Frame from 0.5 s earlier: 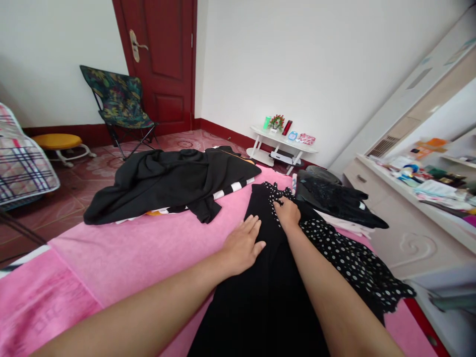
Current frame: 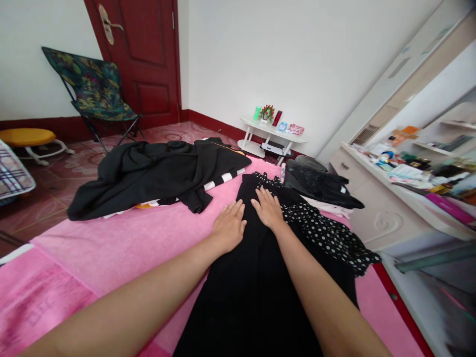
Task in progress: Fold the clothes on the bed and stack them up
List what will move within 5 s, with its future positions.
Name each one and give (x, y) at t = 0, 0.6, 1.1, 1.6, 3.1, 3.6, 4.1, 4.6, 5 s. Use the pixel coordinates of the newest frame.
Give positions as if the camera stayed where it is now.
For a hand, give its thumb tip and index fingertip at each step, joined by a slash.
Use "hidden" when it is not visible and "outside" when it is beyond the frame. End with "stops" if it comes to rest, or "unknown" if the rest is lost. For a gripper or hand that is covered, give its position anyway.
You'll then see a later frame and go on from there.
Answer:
black top with polka-dot sleeves: (264, 260) (273, 269) (275, 276) (279, 288) (266, 273) (265, 275) (269, 267) (262, 270) (270, 283)
left hand: (244, 220)/(245, 205) (251, 231)/(254, 217) (250, 233)/(257, 220) (251, 233)/(258, 222) (246, 219)/(249, 211) (242, 213)/(246, 209) (242, 220)/(252, 214) (240, 214)/(247, 207) (244, 266)/(253, 238)
right hand: (253, 200)/(256, 190) (332, 245)/(335, 240) unknown

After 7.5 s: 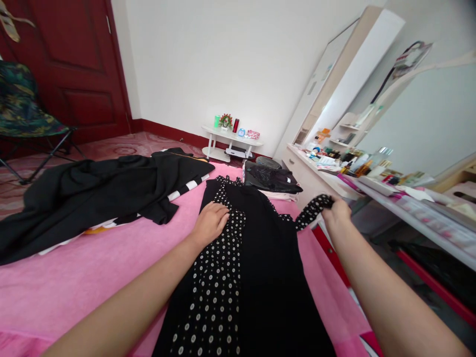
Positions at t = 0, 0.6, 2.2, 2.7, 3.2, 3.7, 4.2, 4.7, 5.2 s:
black top with polka-dot sleeves: (244, 258) (231, 260) (226, 250) (225, 238) (221, 239) (222, 246) (221, 268) (226, 284) hidden
left hand: (228, 215)/(231, 211) (223, 217)/(224, 197) (175, 193)/(176, 191) (216, 200)/(215, 197) (208, 195)/(207, 194) (207, 194)/(208, 191) (215, 240)/(213, 221) (209, 255)/(214, 247) outside
right hand: (326, 184)/(325, 187) (303, 310)/(302, 275) (259, 300)/(252, 300) (249, 198)/(250, 188) (240, 192)/(240, 192) (231, 200)/(232, 192) (250, 278)/(248, 251) outside unknown

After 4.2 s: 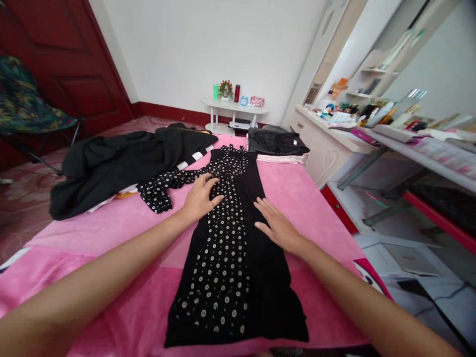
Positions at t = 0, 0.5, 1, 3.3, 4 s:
black top with polka-dot sleeves: (231, 216) (234, 221) hidden (228, 202) (231, 212)
left hand: (223, 196)/(220, 180) (219, 206)/(223, 200) (234, 305)/(266, 284) (148, 191)/(131, 197) (249, 209)/(253, 212)
right hand: (256, 221)/(253, 203) (276, 323)/(261, 295) unknown

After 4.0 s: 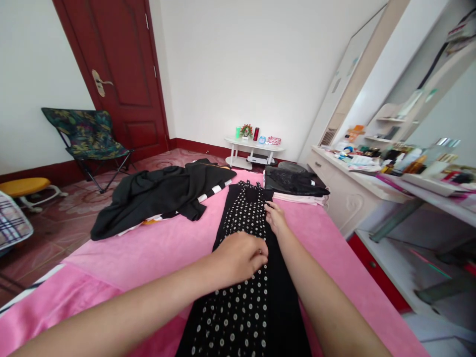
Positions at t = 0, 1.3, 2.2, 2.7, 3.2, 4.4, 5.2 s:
black top with polka-dot sleeves: (245, 260) (236, 261) (236, 261) (244, 261) (251, 230) (248, 243) (244, 239)
left hand: (264, 258)/(268, 261) (250, 255)/(246, 226) (197, 298)/(219, 285) (220, 259)/(209, 278) (235, 201)/(225, 197) (248, 207)/(258, 201) (236, 215)/(240, 205)
right hand: (265, 204)/(266, 202) (250, 252)/(246, 231) (294, 339)/(266, 321) unknown

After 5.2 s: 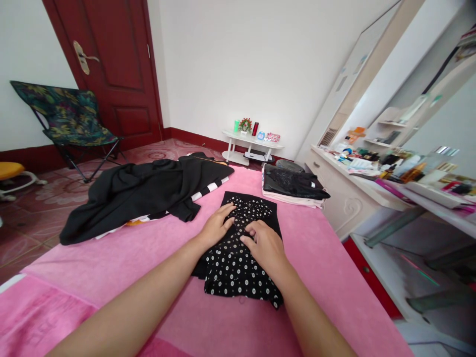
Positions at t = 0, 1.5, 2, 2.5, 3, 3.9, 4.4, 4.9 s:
left hand: (233, 218)/(238, 208) (215, 223)/(211, 223) (238, 227)/(229, 211) (231, 213)/(233, 210) (218, 208)/(220, 208) (205, 239)/(205, 236) (232, 215)/(229, 221) (236, 216)/(244, 211)
right hand: (244, 237)/(245, 234) (258, 227)/(257, 227) (257, 226)/(256, 226) (229, 247)/(229, 249) (238, 238)/(241, 239) (259, 231)/(257, 230) (262, 235)/(260, 235) (263, 220)/(260, 217)

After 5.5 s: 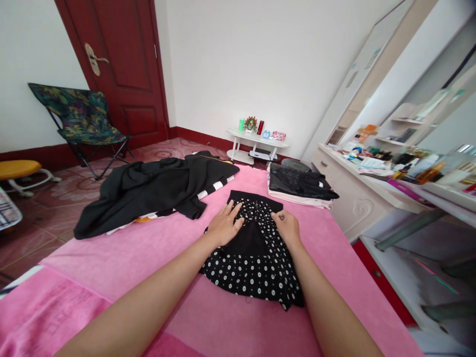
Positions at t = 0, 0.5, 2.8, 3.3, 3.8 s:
black top with polka-dot sleeves: (251, 248) (251, 249) (309, 200) (303, 185) (300, 176)
right hand: (273, 213)/(275, 220) (259, 226)/(264, 209) (297, 198)/(294, 189) unknown

